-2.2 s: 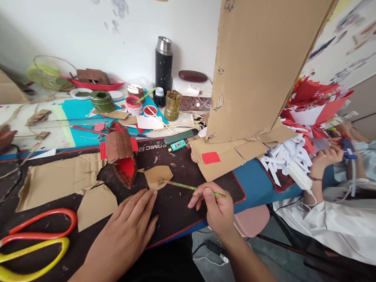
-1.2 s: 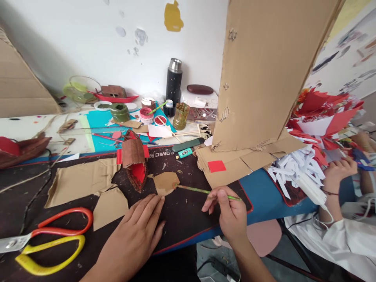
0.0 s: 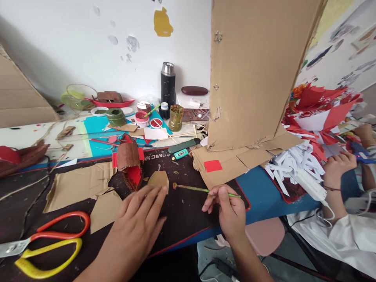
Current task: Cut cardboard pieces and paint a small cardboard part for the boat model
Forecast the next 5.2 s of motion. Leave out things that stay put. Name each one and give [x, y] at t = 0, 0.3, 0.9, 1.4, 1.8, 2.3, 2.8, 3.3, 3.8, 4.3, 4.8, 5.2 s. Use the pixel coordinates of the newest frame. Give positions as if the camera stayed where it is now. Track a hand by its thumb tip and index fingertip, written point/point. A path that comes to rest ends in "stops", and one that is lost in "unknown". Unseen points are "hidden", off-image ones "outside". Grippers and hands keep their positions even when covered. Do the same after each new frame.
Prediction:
green-handled paintbrush: [206, 190] [204, 190] [195, 191] [192, 182] [197, 194] [194, 192] [191, 197] [188, 198] [199, 194] [196, 192] [191, 199] [201, 191]
left hand: [160, 210]/[167, 189] [154, 191]/[160, 164] [154, 187]/[164, 166] [153, 187]/[165, 166] [153, 187]/[165, 166] stops
right hand: [221, 184]/[209, 195] [221, 184]/[208, 195] [210, 186]/[198, 196] [203, 178]/[192, 187] [208, 189]/[197, 200] [204, 188]/[193, 198] [203, 192]/[192, 204] [201, 193]/[190, 204] [212, 190]/[201, 201] [209, 189]/[198, 200] [205, 195]/[195, 206] [214, 187]/[203, 197]

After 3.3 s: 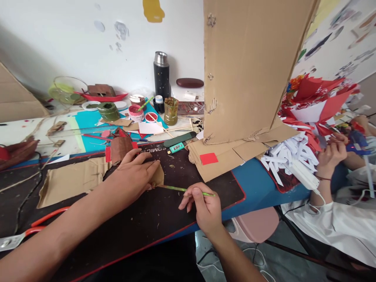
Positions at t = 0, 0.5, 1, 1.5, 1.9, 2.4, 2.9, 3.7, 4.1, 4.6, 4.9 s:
green-handled paintbrush: [183, 190] [194, 186] [192, 184] [187, 191] [196, 183] [187, 171] [184, 167] [183, 172] [185, 172] [191, 181] [193, 184]
left hand: [146, 180]/[159, 164] [146, 180]/[159, 164] [147, 181]/[158, 164] [147, 180]/[158, 164] [146, 180]/[159, 163] [151, 181]/[153, 166] [149, 183]/[151, 167] stops
right hand: [196, 185]/[186, 196] [207, 182]/[196, 193] [204, 181]/[193, 191] [200, 186]/[190, 197] [209, 178]/[198, 189] [199, 167]/[188, 176] [194, 165]/[183, 173] [193, 169]/[182, 178] [195, 170]/[185, 179] [202, 179]/[190, 188] [205, 181]/[193, 191]

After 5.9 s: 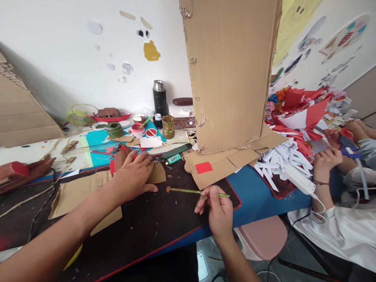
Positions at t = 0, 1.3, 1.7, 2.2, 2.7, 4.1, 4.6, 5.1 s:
green-handled paintbrush: [197, 192] [194, 190] [185, 182] [183, 184] [185, 182] [182, 190] [185, 192] [186, 193]
left hand: [155, 186]/[154, 164] [146, 174]/[156, 167] [148, 181]/[153, 170] [147, 181]/[153, 170] [147, 182]/[152, 170] [148, 182]/[153, 170] [147, 176]/[158, 166] unknown
right hand: [214, 185]/[202, 196] [209, 182]/[198, 194] [196, 177]/[186, 185] [194, 178]/[184, 188] [193, 178]/[183, 187] [195, 183]/[184, 194] [201, 183]/[190, 195] [202, 184]/[192, 195]

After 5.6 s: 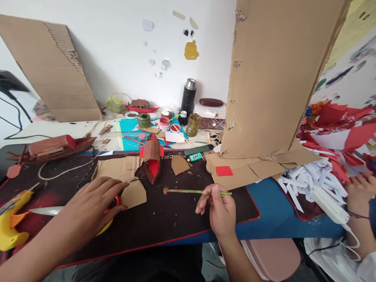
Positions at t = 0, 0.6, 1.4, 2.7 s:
green-handled paintbrush: [197, 192] [160, 192] [160, 188] [169, 198]
left hand: [121, 199]/[128, 187] [136, 209]/[137, 193] [135, 209]/[130, 200] [135, 208]/[132, 195]
right hand: [215, 184]/[203, 195] [170, 188]/[162, 200] [169, 186]/[162, 198] [177, 192]/[172, 208]

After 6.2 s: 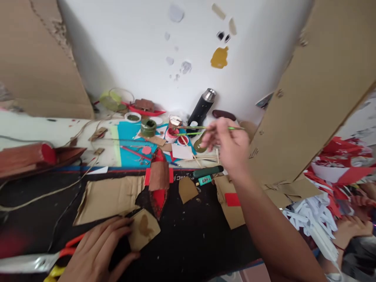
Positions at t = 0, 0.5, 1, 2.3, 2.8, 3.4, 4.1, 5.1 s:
green-handled paintbrush: [210, 128] [188, 237] [187, 248] [177, 244] [191, 264] [190, 265] [190, 270] [186, 272]
left hand: [135, 252]/[131, 231] [138, 254]/[132, 234] [139, 257]/[132, 232] [139, 258]/[131, 234] [139, 258]/[130, 234] [140, 259]/[131, 234] [140, 260]/[132, 234] [132, 256]/[132, 233]
right hand: [215, 118]/[207, 133] [199, 232]/[187, 246] [194, 244]/[184, 259] [184, 246]/[173, 258] [201, 268]/outside [198, 268]/[184, 281] [201, 274]/outside [199, 277]/outside

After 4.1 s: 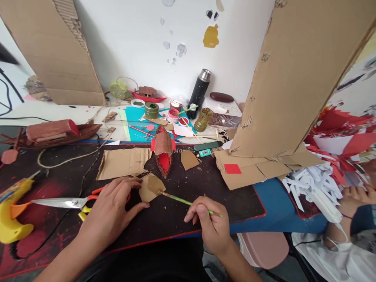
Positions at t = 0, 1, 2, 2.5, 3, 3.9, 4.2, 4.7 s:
green-handled paintbrush: [190, 203] [187, 205] [187, 204] [184, 206] [185, 197] [187, 199] [188, 199] [185, 195]
left hand: [149, 203]/[142, 187] [142, 202]/[142, 187] [144, 194]/[142, 188] [145, 194]/[142, 187] [144, 192]/[142, 185] [147, 192]/[149, 177] stops
right hand: [198, 202]/[186, 218] [197, 204]/[185, 219] [196, 204]/[184, 220] [194, 204]/[182, 219] [195, 197]/[184, 211] [197, 197]/[186, 211] [199, 198]/[187, 211] [192, 194]/[181, 205]

